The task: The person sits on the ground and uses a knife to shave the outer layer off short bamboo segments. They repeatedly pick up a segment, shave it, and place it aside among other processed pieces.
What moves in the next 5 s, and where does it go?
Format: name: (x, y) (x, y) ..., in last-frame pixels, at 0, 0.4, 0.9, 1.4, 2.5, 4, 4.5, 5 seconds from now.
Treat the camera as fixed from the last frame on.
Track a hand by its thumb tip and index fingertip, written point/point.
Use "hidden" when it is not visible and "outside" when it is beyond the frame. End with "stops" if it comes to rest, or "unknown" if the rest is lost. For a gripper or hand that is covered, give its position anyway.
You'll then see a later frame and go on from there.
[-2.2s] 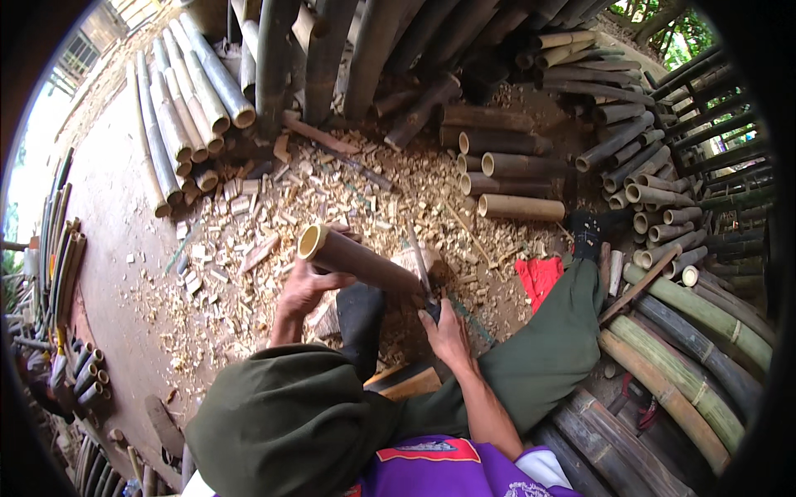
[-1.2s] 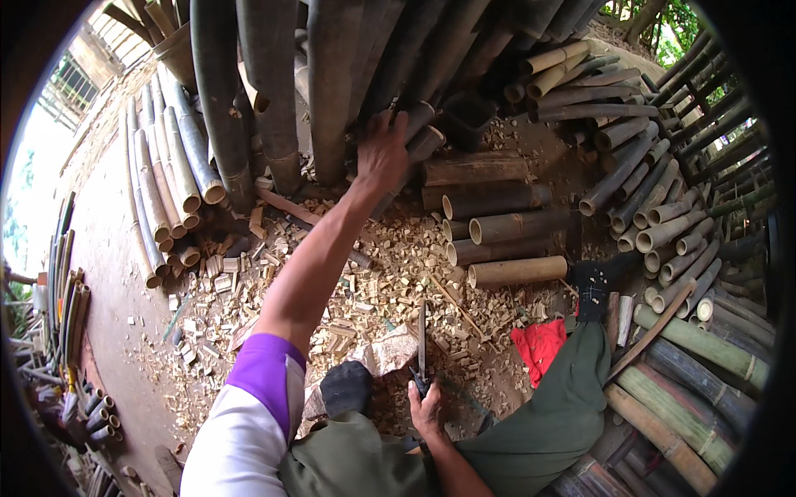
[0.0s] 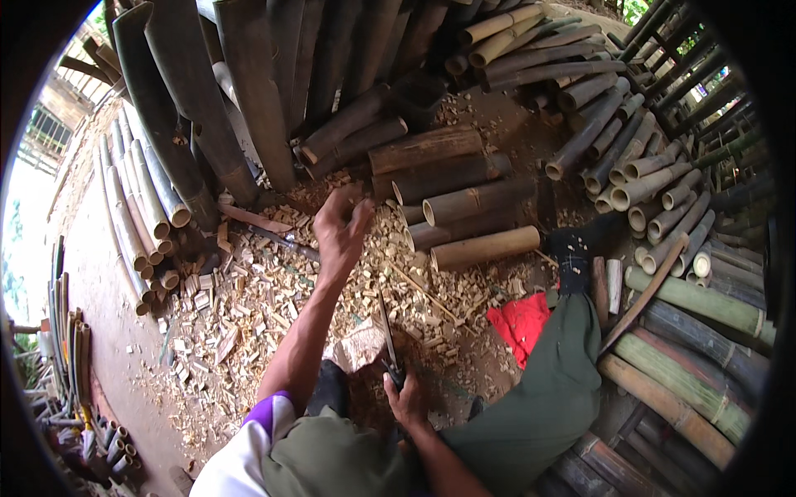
long knife with black handle: (389, 343) (376, 332) (391, 351) (386, 340) (361, 368) (367, 336) (369, 342) (377, 344)
gray-brown bamboo segment with a node: (476, 201) (476, 201) (475, 204) (413, 250) (201, 293) stops
streaked brown bamboo segment: (414, 215) (414, 215) (414, 215) (414, 215) (339, 301) (288, 351) (291, 349) (285, 355)
left hand: (364, 201)/(353, 200) (317, 287)/(313, 275) (457, 229)/(449, 195) (386, 246)/(412, 231) (312, 289)/(338, 296) (274, 329)/(273, 326) (283, 335)/(282, 321) (281, 346)/(275, 331)
right hand: (383, 376)/(402, 361) (379, 376)/(401, 359) (386, 375)/(403, 364) (389, 374)/(408, 358) (370, 349)/(373, 341) (377, 386)/(392, 368) (372, 386)/(389, 375) (386, 378)/(400, 371)

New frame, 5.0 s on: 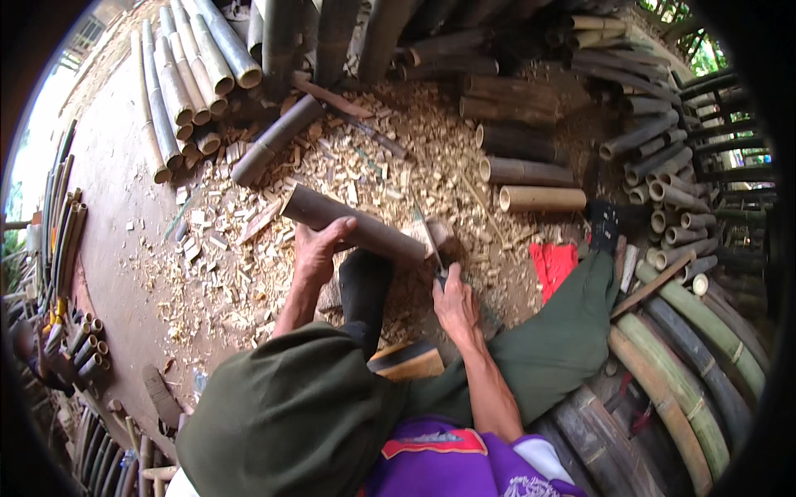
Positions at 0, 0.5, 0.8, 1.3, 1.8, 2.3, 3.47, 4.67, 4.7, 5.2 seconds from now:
long knife with black handle: (433, 245) (424, 225) (425, 246) (428, 215) (436, 211) (424, 254) (424, 222) (435, 222) (438, 220) (443, 239)
streaked brown bamboo segment: (354, 225) (350, 228) (352, 230) (344, 226) (346, 232) (357, 247) (355, 245) (361, 235) stops
left hand: (347, 217)/(334, 205) (346, 214)/(334, 206) (344, 222)/(331, 204) (339, 209)/(327, 202) (337, 220)/(320, 204) (340, 240)/(327, 207) (328, 204)/(312, 198) (339, 209)/(325, 192) (338, 211)/(322, 193) (343, 205)/(336, 200)

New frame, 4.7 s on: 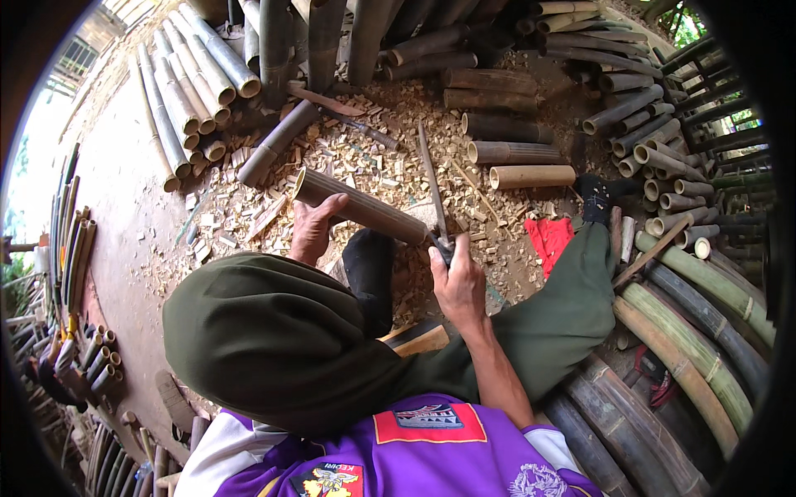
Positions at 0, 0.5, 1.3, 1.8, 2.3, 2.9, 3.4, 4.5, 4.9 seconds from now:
long knife with black handle: (435, 199) (442, 216) (438, 212) (424, 221) (423, 213) (445, 205) (436, 222) (441, 211) (465, 209)
streaked brown bamboo segment: (362, 209) (364, 209) (359, 211) (363, 208) (358, 205) (359, 209) (361, 207) (379, 176) (385, 191)
left hand: (342, 196)/(327, 184) (345, 190)/(340, 188) (341, 193)/(330, 188) (349, 192)/(343, 187) (345, 189)/(335, 182) (353, 200)/(343, 194) (336, 199)/(329, 185) (404, 224)/(389, 187) (348, 229)/(345, 191)

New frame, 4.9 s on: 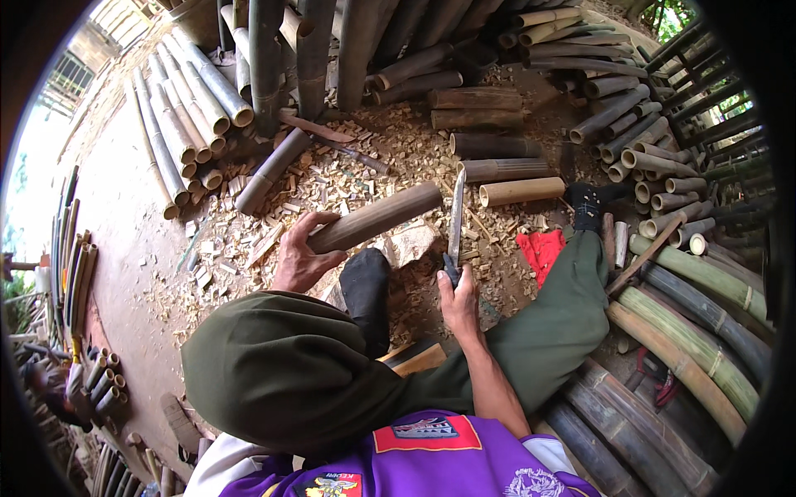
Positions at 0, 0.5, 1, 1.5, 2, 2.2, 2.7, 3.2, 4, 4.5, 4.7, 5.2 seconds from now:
long knife with black handle: (455, 229) (425, 242) (421, 229) (423, 213) (429, 243) (414, 219) (448, 230) (435, 248) (428, 243) (421, 232) (434, 226) (429, 248)
streaked brown bamboo segment: (376, 217) (360, 216) (359, 229) (361, 225) (367, 228) (352, 229) (366, 226) (364, 233) (360, 235) (360, 236) (354, 238) (363, 241)
left hand: (343, 256)/(338, 220) (332, 206)/(322, 196) (337, 207)/(326, 207) (345, 205)/(336, 201) (351, 213)/(346, 203) (352, 217)/(344, 206) (359, 218)/(347, 202) (347, 225)/(337, 210) (343, 223)/(336, 217) (338, 224)/(332, 220) (340, 227)/(334, 224) (341, 233)/(330, 217)
right hand: (439, 273)/(452, 273) (428, 279)/(442, 276) (427, 276)/(442, 274) (424, 265)/(440, 257) (431, 272)/(446, 267) (428, 270)/(444, 264) (430, 273)/(447, 269) (435, 274)/(450, 271) (429, 270)/(445, 267) (423, 274)/(440, 271) (424, 273)/(442, 270) (433, 277)/(449, 271)

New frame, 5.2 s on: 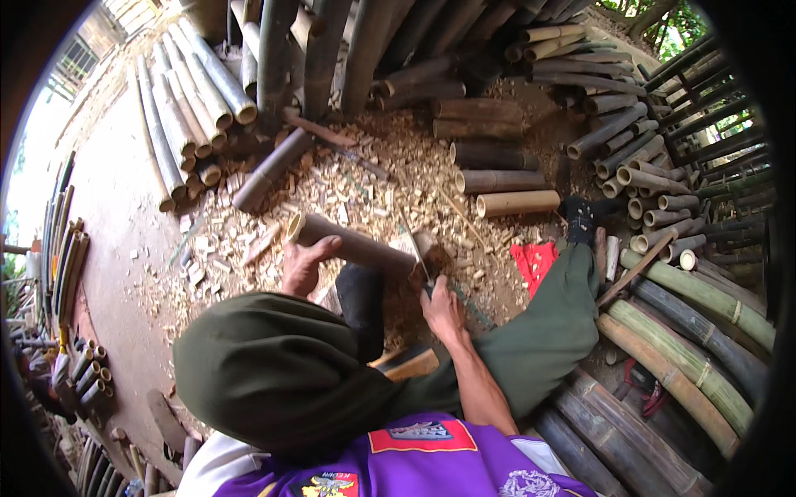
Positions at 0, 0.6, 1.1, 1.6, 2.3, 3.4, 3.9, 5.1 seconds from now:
long knife with black handle: (418, 255) (400, 231) (412, 223) (419, 259) (415, 223) (407, 251) (405, 256) (421, 272)
streaked brown bamboo segment: (353, 246) (333, 246) (336, 245) (347, 243) (341, 247) (348, 247) (339, 248) (416, 68)
left hand: (332, 237)/(321, 221) (318, 234)/(314, 230) (323, 225)/(309, 218) (328, 230)/(310, 220) (315, 233)/(299, 221) (331, 243)/(310, 222) (325, 242)/(311, 224) (396, 68)/(392, 74)
right hand: (421, 283)/(437, 278) (409, 283)/(425, 279) (415, 280)/(432, 276) (417, 288)/(432, 285) (415, 277)/(431, 274) (413, 286)/(428, 284) (410, 292)/(424, 288) (410, 302)/(417, 310)

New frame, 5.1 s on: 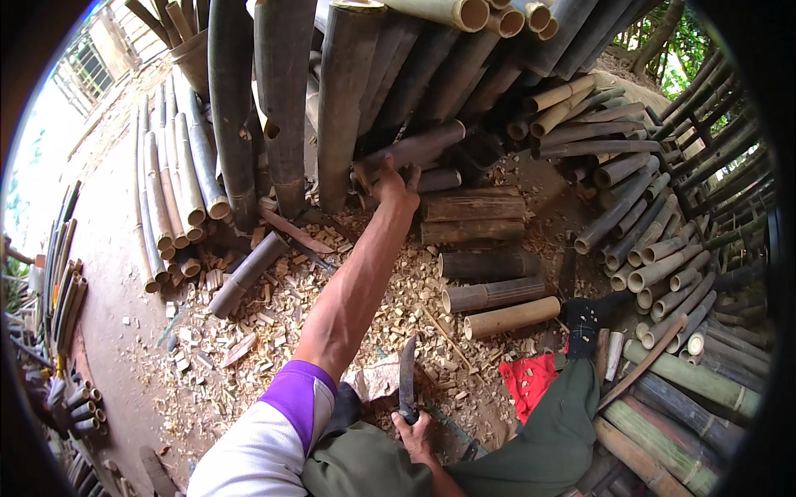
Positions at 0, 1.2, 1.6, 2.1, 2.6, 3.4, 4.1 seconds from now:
long knife with black handle: (407, 383) (417, 383) (416, 383) (420, 378) (401, 374) (387, 368) (400, 390)
gray-brown bamboo segment with a node: (495, 294) (495, 294) (501, 282) (345, 345) (320, 364) stops
left hand: (386, 154)/(383, 158) (480, 283)/(486, 258) (469, 311)/(467, 279) (338, 332)/(332, 315) (297, 336)/(292, 334) (310, 349)/(300, 338) (309, 351)/(301, 337)
right hand: (393, 415)/(401, 420) (393, 405)/(392, 413) (394, 401)/(392, 408) (400, 402)/(402, 406) (399, 417)/(419, 401) (392, 410)/(407, 406) (395, 409)/(410, 405)

